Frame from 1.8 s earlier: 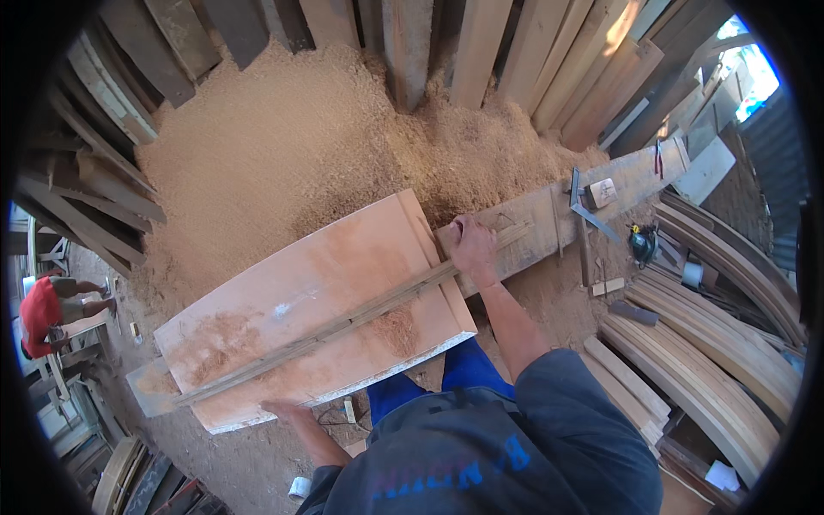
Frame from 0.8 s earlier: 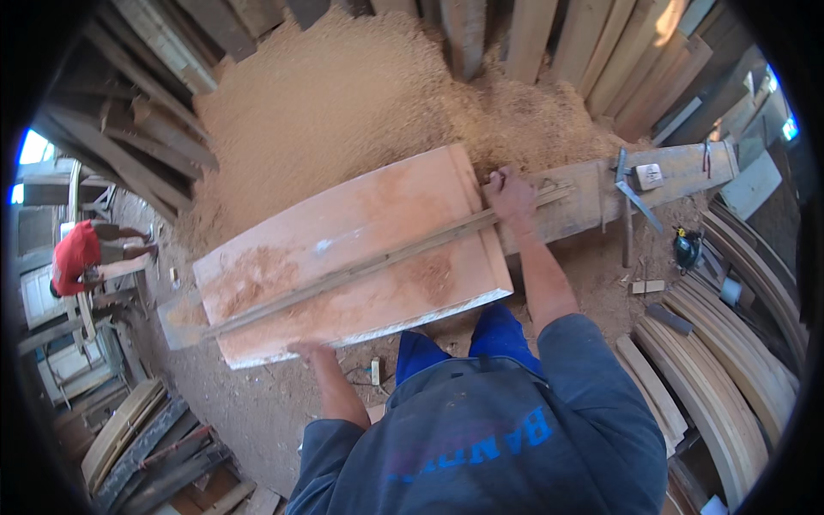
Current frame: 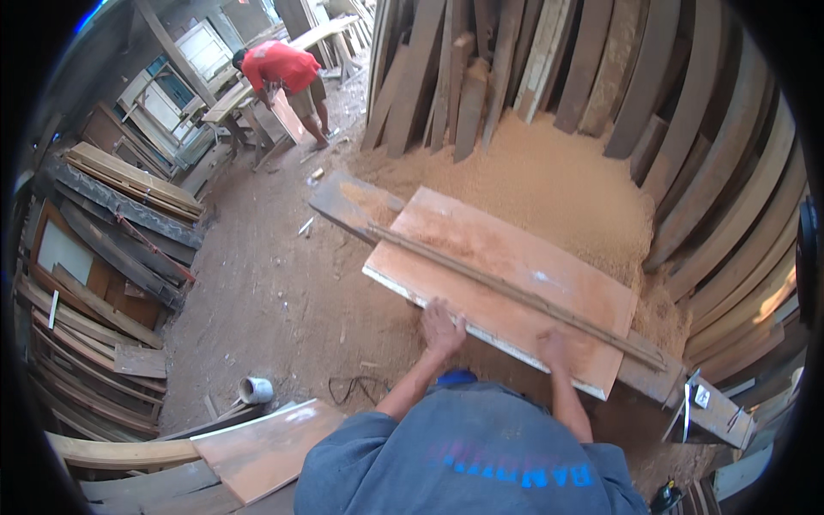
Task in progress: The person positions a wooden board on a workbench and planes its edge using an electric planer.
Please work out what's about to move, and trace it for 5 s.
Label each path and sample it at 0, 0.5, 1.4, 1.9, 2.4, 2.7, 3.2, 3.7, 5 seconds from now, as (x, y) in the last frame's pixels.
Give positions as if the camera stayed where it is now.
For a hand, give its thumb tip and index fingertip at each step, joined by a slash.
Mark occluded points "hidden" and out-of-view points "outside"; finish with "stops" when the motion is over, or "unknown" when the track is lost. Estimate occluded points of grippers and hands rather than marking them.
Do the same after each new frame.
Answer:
wide wooden board with white-painted edge: (502, 286) (500, 276) (513, 290) (514, 291) (512, 299) (512, 298) (512, 298) (509, 292) (502, 310)
left hand: (462, 317)/(441, 301) (397, 285)/(379, 287) (399, 279)/(404, 282) (404, 281)/(403, 289) (404, 282)/(393, 289) (439, 321)/(430, 295) (478, 322)/(474, 294) (396, 301)/(400, 304) (420, 301)/(419, 296)
right hand: (538, 340)/(538, 337) (590, 357)/(604, 352) (591, 389)/(606, 397) (593, 373)/(608, 390) (606, 389)/(597, 396) (541, 432)/(536, 442) (551, 405)/(544, 412) (557, 434)/(552, 440) (548, 449)/(554, 451)

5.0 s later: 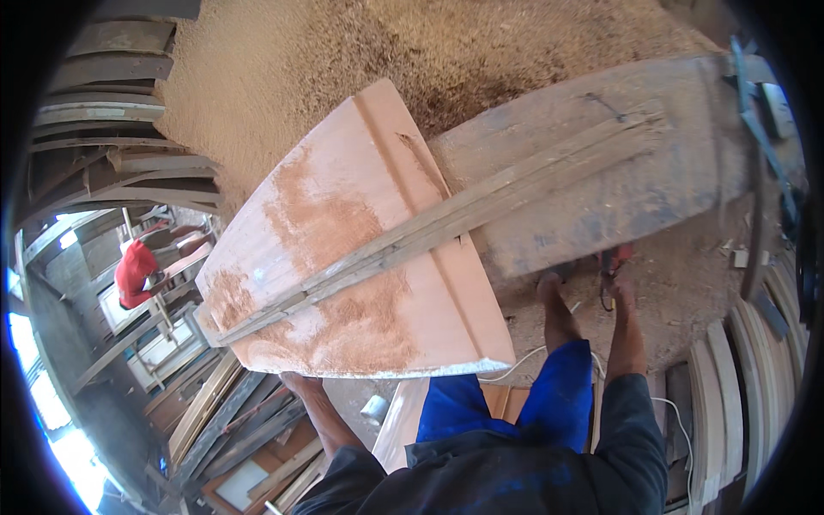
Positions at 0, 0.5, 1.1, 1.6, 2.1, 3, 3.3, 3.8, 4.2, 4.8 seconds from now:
wide wooden board with white-painted edge: (337, 264) (333, 273) (344, 253) (304, 254) stops
red electric planer: (615, 260) (597, 277) (558, 312) (362, 403) (272, 459) (230, 414) (224, 413) (237, 421) (230, 412) (231, 414)
left hand: (278, 357)/(282, 342) (285, 358)/(287, 348) (289, 355)/(299, 339) (319, 342)/(331, 331) (350, 407)/(360, 403) (284, 372)/(290, 371) (268, 371)/(272, 370) (298, 374)/(305, 374) (286, 371)/(290, 371) (279, 372)/(285, 368)
right hand: (605, 271)/(616, 265) (604, 253)/(615, 245) (540, 317)/(552, 296) (426, 384)/(430, 349) (324, 420)/(324, 402) (258, 385)/(270, 376) (241, 385)/(252, 377) (266, 389)/(279, 379) (256, 385)/(269, 373) (254, 383)/(265, 375)

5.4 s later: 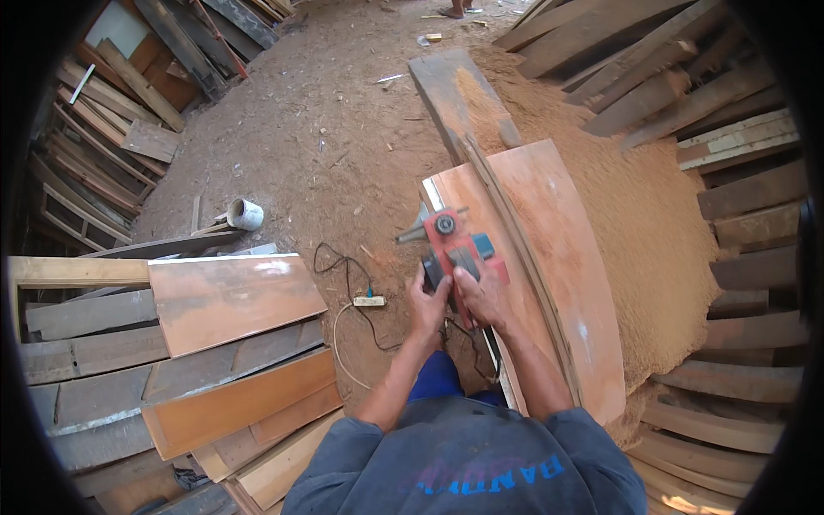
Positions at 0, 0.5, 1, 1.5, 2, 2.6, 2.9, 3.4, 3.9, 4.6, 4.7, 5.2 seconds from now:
red electric planer: (458, 260) (434, 201) (485, 336) (436, 214) (451, 242) (470, 295) (430, 199) (462, 274) (481, 326) (435, 205) (446, 230) (498, 377)
left hand: (450, 278)/(431, 264) (422, 216)/(417, 211) (477, 357)/(450, 335) (426, 230)/(422, 221) (438, 258)/(434, 249) (461, 317)/(443, 300) (421, 213)/(418, 206) (455, 291)/(446, 278) (473, 346)/(454, 329) (423, 215)/(420, 209) (435, 243)/(431, 235) (491, 396)/(463, 374)
right hand: (456, 271)/(460, 277) (429, 198)/(436, 206) (487, 357)/(487, 355) (429, 215)/(437, 220) (448, 249)/(453, 254) (469, 315)/(474, 315) (421, 199)/(429, 207) (461, 286)/(466, 289) (480, 354)/(486, 347) (428, 199)/(434, 213) (443, 230)/(447, 243) (501, 404)/(500, 396)

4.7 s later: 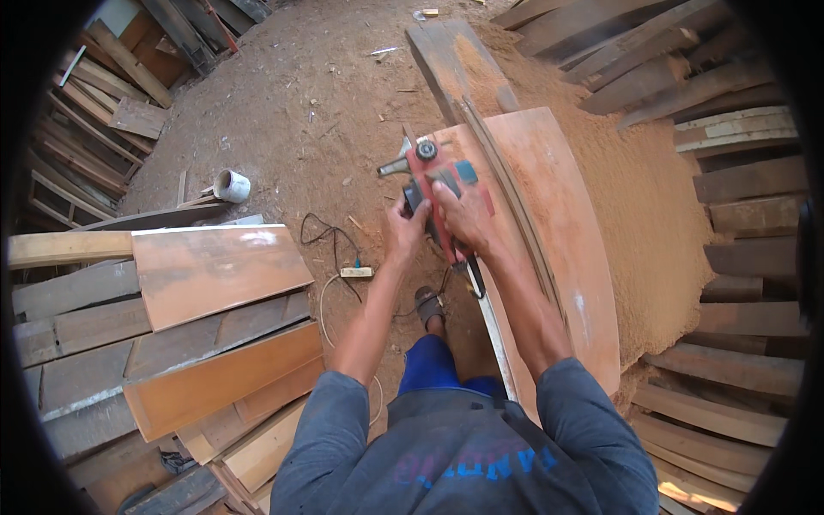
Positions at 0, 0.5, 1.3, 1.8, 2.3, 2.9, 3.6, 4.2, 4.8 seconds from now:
red electric planer: (440, 189) (492, 347) (444, 203) (493, 349) (453, 226) (492, 335) (490, 337) (487, 329) (488, 326)
left hand: (428, 203)/(424, 196) (484, 368)/(455, 344) (431, 213)/(427, 211) (482, 367)/(457, 345) (433, 234)/(433, 228) (216, 401)/(215, 401) (425, 352)/(421, 343) (392, 372)/(390, 375) (428, 338)/(422, 329)
right hand: (438, 187)/(441, 202) (497, 374)/(495, 366) (440, 205)/(444, 217) (497, 378)/(498, 368) (455, 229)/(455, 242) (494, 336)/(490, 340) (491, 331)/(490, 345) (485, 327)/(485, 337) (487, 327)/(485, 336)

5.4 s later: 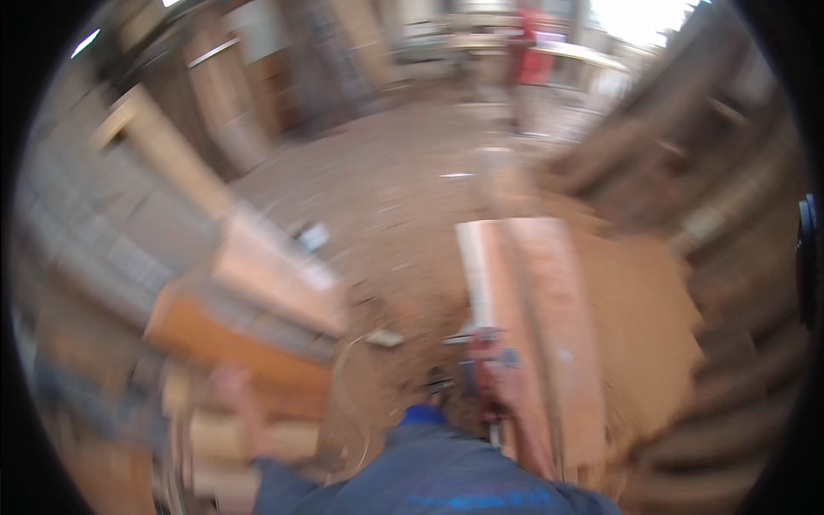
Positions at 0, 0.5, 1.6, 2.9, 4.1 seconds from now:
red electric planer: (488, 367) (470, 387) (473, 385) (435, 276) (438, 285)
left hand: (238, 408)/(235, 404) (334, 463)/(336, 470) (458, 408)/(447, 390) (429, 292)/(424, 288) (429, 303)/(425, 294)
right hand: (499, 357)/(490, 355) (469, 388)/(469, 397) (473, 389)/(472, 399) (431, 276)/(434, 278) (433, 281)/(437, 290)

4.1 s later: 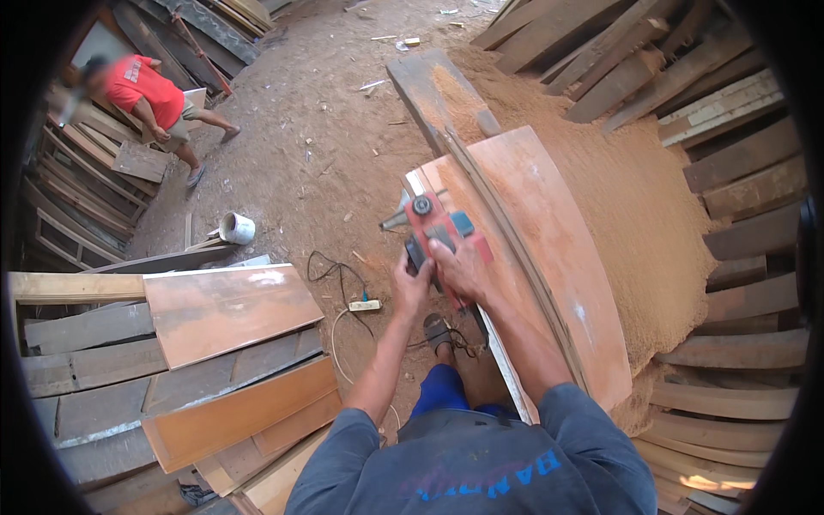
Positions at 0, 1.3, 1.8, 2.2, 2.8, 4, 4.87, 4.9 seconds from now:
red electric planer: (439, 237) (497, 369) (452, 264) (496, 362) (499, 367) (526, 434) (456, 272) (457, 273)
left hand: (430, 260)/(422, 246) (486, 388)/(479, 371) (441, 281)/(437, 273) (486, 379)/(473, 365) (487, 388)/(474, 371) (517, 447)/(505, 432) (439, 276)/(437, 275) (441, 279)/(439, 279)
right hand: (433, 244)/(440, 247) (501, 394)/(500, 382) (446, 264)/(449, 270) (501, 382)/(498, 377) (500, 393)/(499, 386) (531, 459)/(528, 451) (446, 279)/(451, 275) (449, 281)/(453, 282)

